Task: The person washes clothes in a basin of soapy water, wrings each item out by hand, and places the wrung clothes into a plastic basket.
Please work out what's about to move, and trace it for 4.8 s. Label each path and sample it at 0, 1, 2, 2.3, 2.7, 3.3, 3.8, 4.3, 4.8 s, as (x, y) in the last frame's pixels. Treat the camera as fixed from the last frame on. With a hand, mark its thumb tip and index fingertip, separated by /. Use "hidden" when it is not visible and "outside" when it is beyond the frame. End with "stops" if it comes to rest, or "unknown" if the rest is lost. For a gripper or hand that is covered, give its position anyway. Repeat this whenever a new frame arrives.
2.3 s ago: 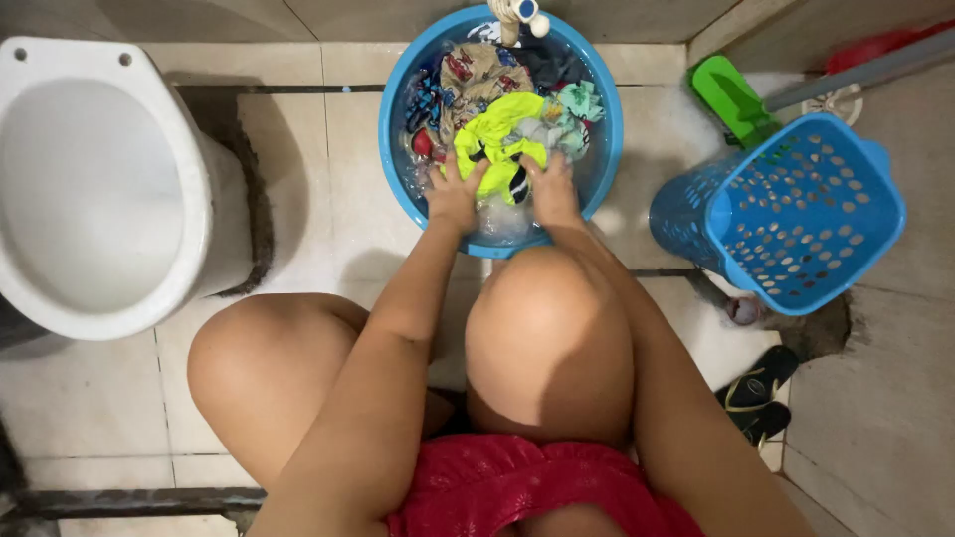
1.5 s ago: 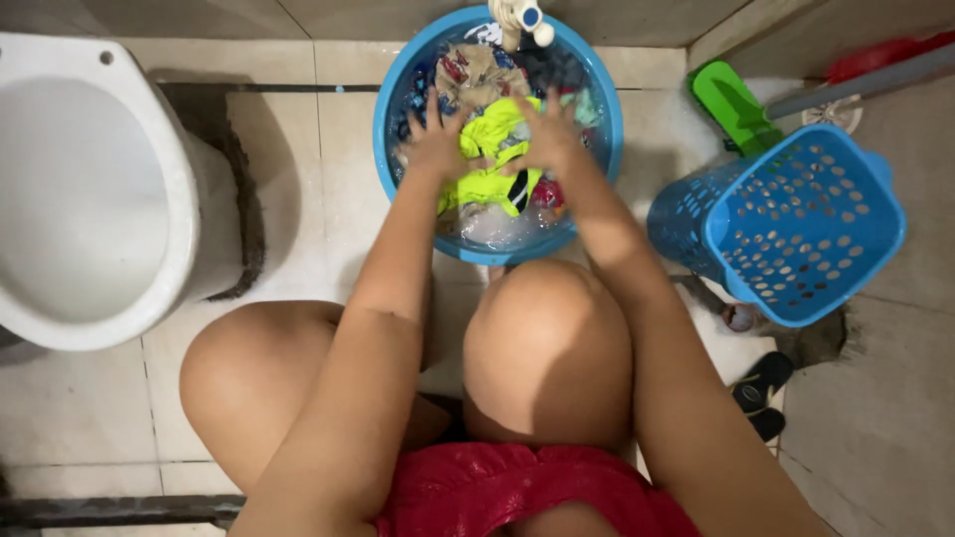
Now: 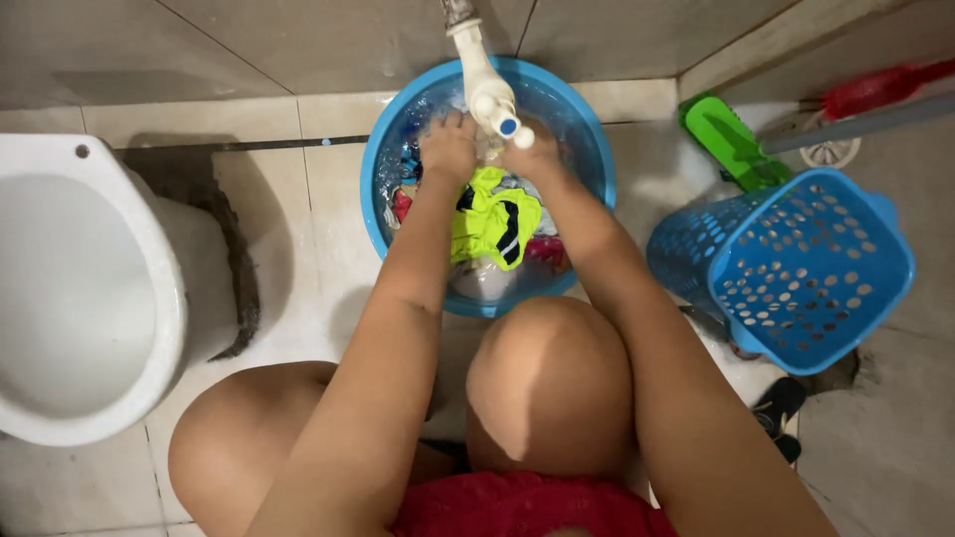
neon yellow and black garment: (495, 221) (473, 183) (483, 181) (486, 172) (486, 176) (508, 179) (518, 207) (506, 200) (511, 202)
left hand: (473, 147)/(471, 120) (494, 187)/(475, 148) (470, 205)/(440, 175) (464, 206)/(439, 179) (463, 209)/(437, 182) (457, 199)/(468, 177) (524, 202)/(515, 167) (505, 218)/(496, 173) (505, 224)/(498, 179)
right hand: (491, 151)/(501, 122) (486, 238)/(494, 164) (483, 261)/(486, 186) (487, 244)/(485, 184) (508, 238)/(491, 189) (549, 207)/(549, 179) (514, 242)/(524, 193) (512, 217)/(520, 189) (514, 221)/(526, 184)

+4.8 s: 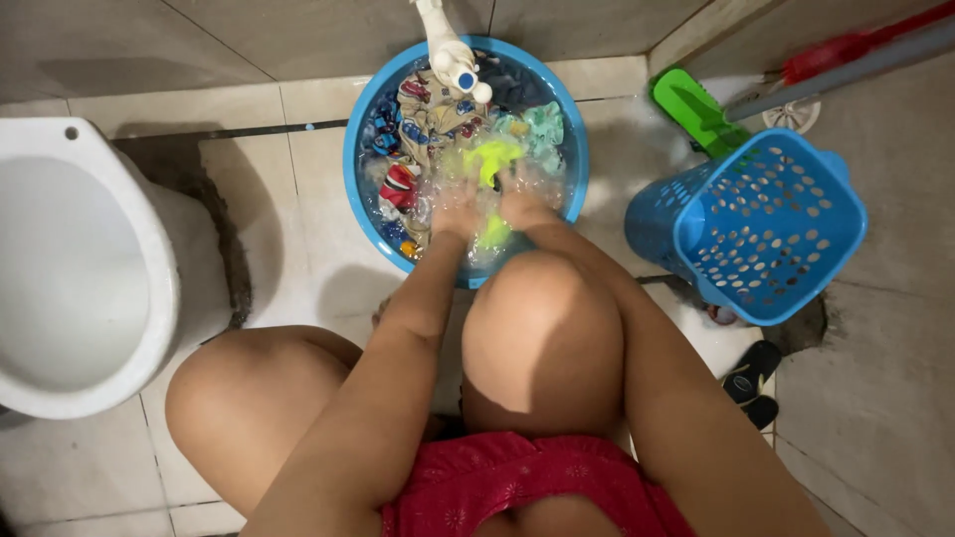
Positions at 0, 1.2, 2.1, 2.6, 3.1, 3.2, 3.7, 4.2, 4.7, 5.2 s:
neon yellow and black garment: (491, 182) (505, 142) (507, 172) (521, 176) (587, 180) (601, 181) (675, 186) (818, 221) (707, 226) (707, 226)
left hand: (485, 200)/(476, 157) (490, 129)/(495, 76) (530, 88)/(537, 113) (527, 160)/(517, 158) (526, 156)/(530, 143) (527, 150)/(527, 137) (646, 121)/(664, 130) (670, 151)/(680, 143) (463, 182)/(458, 155) (477, 203)/(453, 165)
right hand: (493, 196)/(503, 161) (569, 117)/(523, 134) (496, 178)/(510, 175) (472, 235)/(474, 227) (464, 218)/(461, 209) (464, 216)/(459, 207) (741, 165)/(708, 136) (817, 236)/(810, 206) (508, 176)/(506, 151) (495, 188)/(495, 150)

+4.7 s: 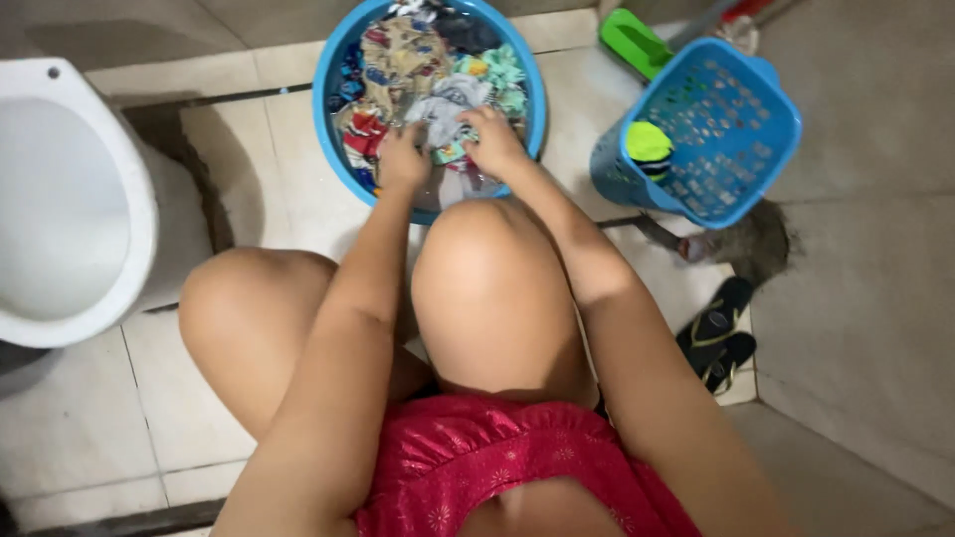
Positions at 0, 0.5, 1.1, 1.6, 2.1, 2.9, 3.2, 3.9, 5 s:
light grey garment: (445, 110) (456, 131) (429, 118) (454, 130) (449, 139) (453, 67) (445, 61) (466, 38) (458, 99)
left hand: (426, 148)/(420, 124) (442, 171)/(418, 138) (390, 73)/(416, 80) (433, 87)/(455, 96) (430, 164)/(419, 151) (397, 35)/(423, 43) (402, 10)/(435, 23) (468, 52)/(454, 26) (453, 70)/(453, 77)
right hand: (468, 141)/(463, 116) (456, 153)/(454, 118) (423, 137)/(414, 89) (447, 103)/(463, 94) (462, 166)/(467, 128) (468, 78)/(463, 52) (441, 112)/(432, 47) (435, 132)/(430, 94) (456, 120)/(465, 92)

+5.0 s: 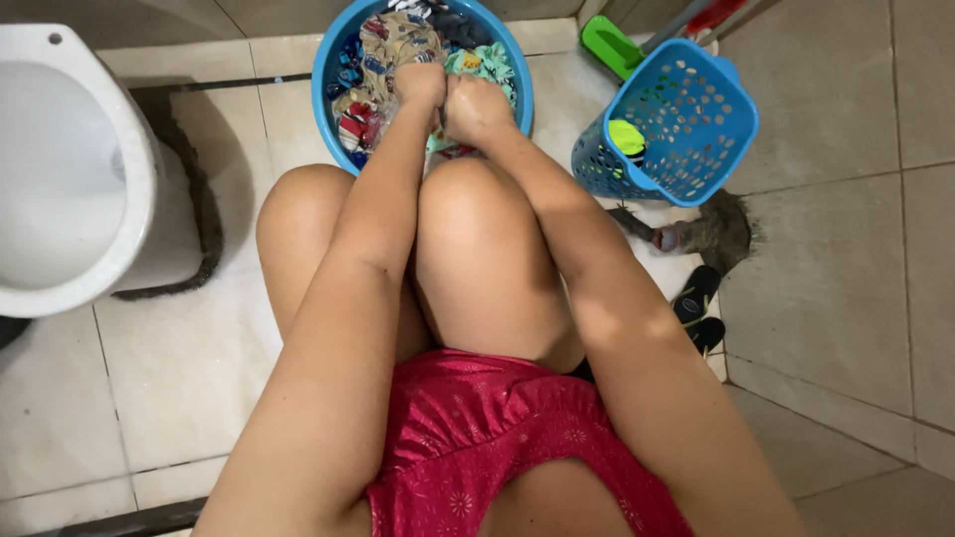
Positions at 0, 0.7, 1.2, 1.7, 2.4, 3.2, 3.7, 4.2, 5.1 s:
light grey garment: (442, 98) (482, 79) (446, 48) (452, 96) (648, 114) (628, 126) stops
mint green printed garment: (435, 138) (435, 138) (435, 138) (435, 138) (435, 138) (433, 121) (425, 92) (457, 56) (409, 103)
left hand: (440, 67)/(439, 75) (511, 70)/(518, 52) (458, 15)/(451, 52) (436, 34)/(432, 43) (593, 67)/(596, 41) (406, 118)/(393, 102) (426, 142)/(407, 113) (405, 113)/(402, 87) (364, 87)/(355, 80)
right hand: (447, 114)/(456, 87) (464, 119)/(450, 107) (438, 105)/(445, 98) (454, 116)/(457, 89) (648, 123)/(630, 109) (452, 143)/(442, 116) (431, 126)/(423, 120) (517, 62)/(531, 23) (474, 134)/(473, 117)

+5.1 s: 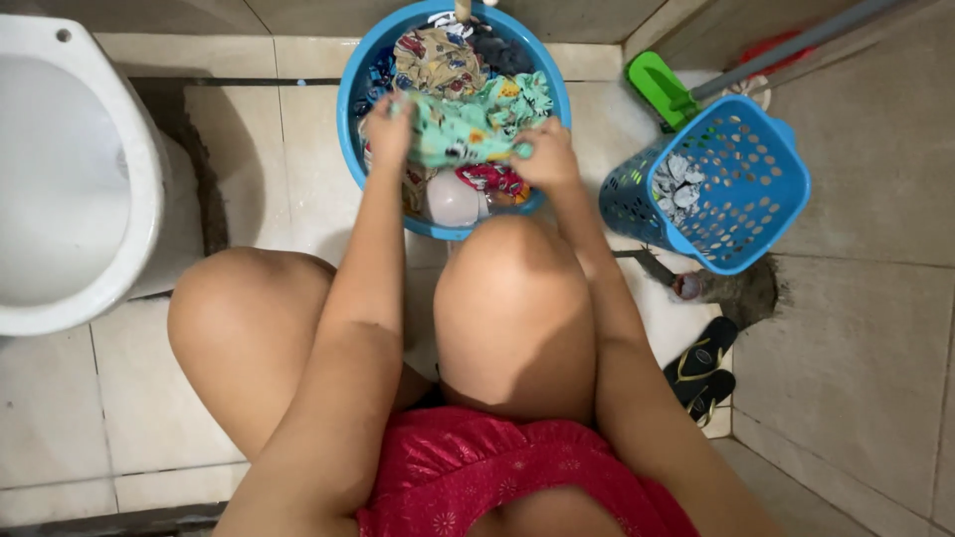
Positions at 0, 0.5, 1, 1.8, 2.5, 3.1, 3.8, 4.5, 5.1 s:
mint green printed garment: (460, 131) (461, 142) (482, 140) (493, 59) (486, 82) (479, 136) (503, 112) (487, 81) (642, 106)
left hand: (409, 100)/(400, 91) (439, 172)/(416, 150) (474, 127)/(473, 117) (447, 17)/(490, 34) (474, 22)/(495, 43) (504, 110)/(505, 118) (542, 79)/(516, 75) (488, 66)/(486, 59) (658, 88)/(650, 36)
right hand: (516, 159)/(518, 141) (484, 187)/(490, 159) (492, 189)/(495, 177) (496, 94)/(502, 37) (503, 55)/(507, 70) (467, 144)/(472, 138) (496, 145)/(478, 131) (482, 129)/(496, 95) (585, 129)/(620, 112)

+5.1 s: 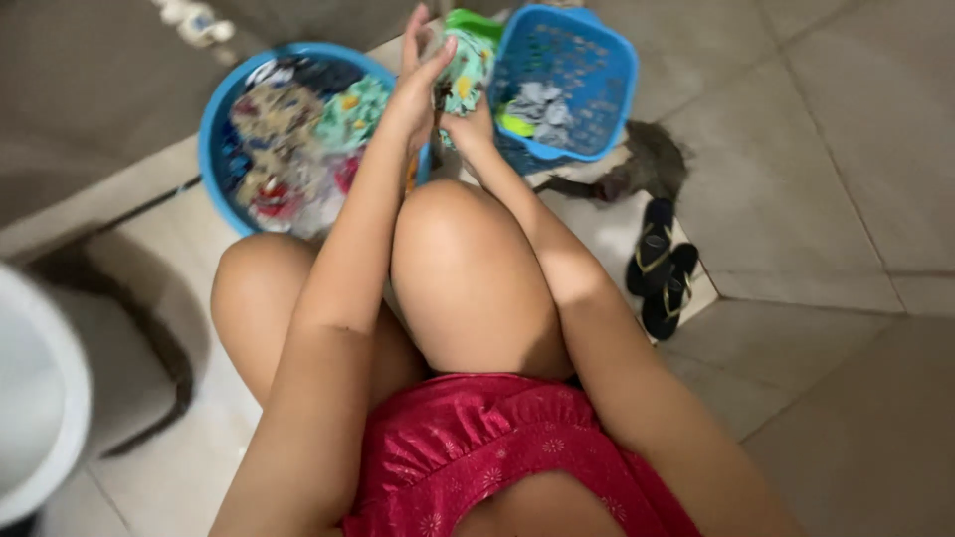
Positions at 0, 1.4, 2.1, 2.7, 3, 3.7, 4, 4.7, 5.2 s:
mint green printed garment: (464, 70) (556, 119) stops
mint green printed garment: (352, 115) (341, 130) (305, 115) (260, 130) (245, 150) (284, 150) (288, 170) (319, 185) (450, 98)
left hand: (449, 48)/(425, 11) (352, 172)/(332, 158) (317, 144)/(303, 115) (245, 108)/(285, 99) (292, 109)/(271, 103) (298, 113)/(311, 117) (334, 137)/(349, 136) (360, 152)/(375, 162) (417, 64)/(441, 72)
right hand: (434, 114)/(457, 85) (384, 145)/(378, 142) (400, 64)/(392, 59) (338, 146)/(327, 104) (347, 171)/(328, 139) (323, 115)/(338, 120) (317, 148)/(332, 144) (332, 172)/(342, 166) (494, 78)/(491, 82)

